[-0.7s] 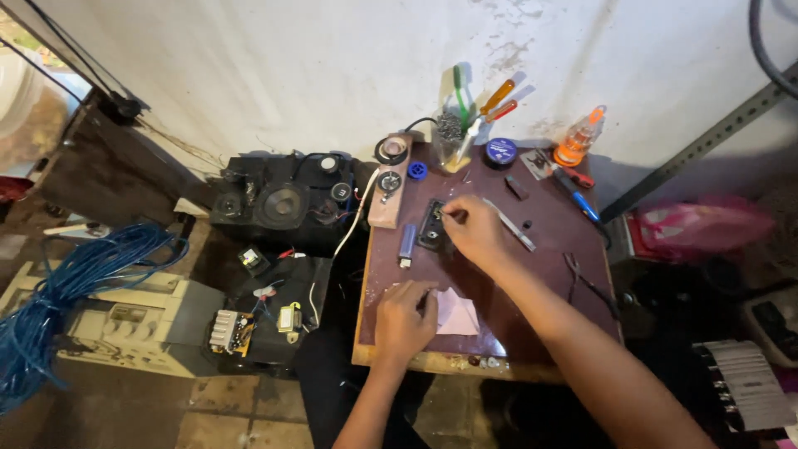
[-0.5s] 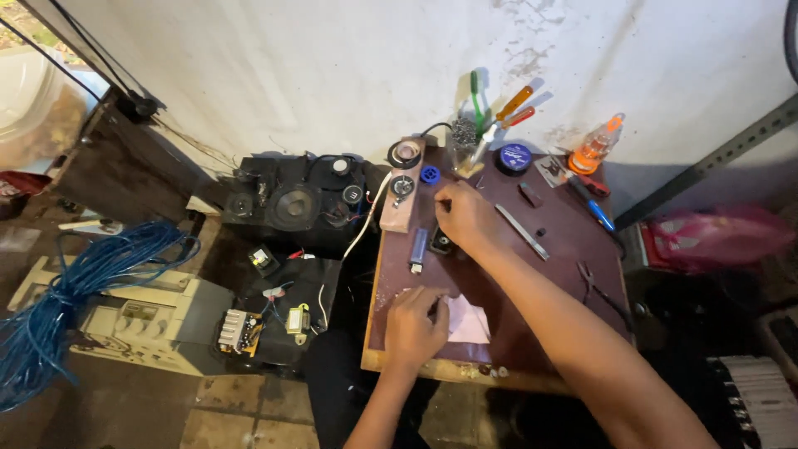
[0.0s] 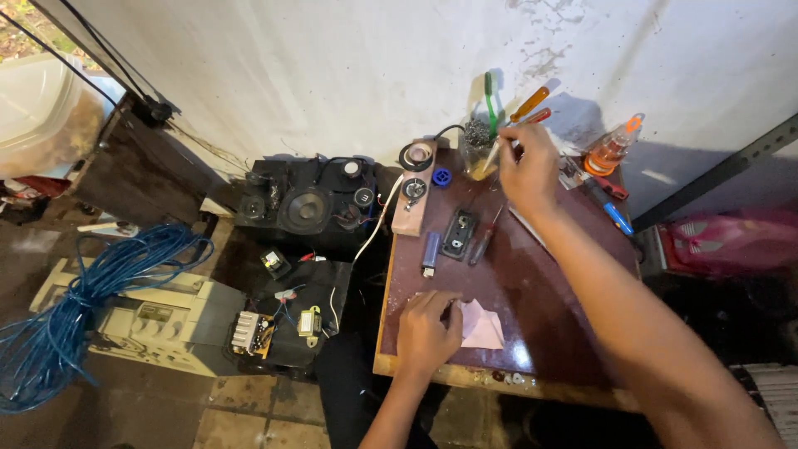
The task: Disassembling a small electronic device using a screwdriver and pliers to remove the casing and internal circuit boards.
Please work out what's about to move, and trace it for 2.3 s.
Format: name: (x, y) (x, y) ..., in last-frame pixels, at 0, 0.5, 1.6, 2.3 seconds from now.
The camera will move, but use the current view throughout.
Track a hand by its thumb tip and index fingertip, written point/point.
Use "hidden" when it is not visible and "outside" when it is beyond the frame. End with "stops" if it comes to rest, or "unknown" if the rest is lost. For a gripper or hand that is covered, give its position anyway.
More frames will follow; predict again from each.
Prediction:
left hand: (453, 306)/(460, 299) (456, 304)/(461, 301) (458, 305)/(464, 302) (465, 282)/(465, 270)
right hand: (501, 140)/(498, 135) (527, 172)/(527, 167) (568, 250)/(564, 238) (562, 267)/(564, 261)

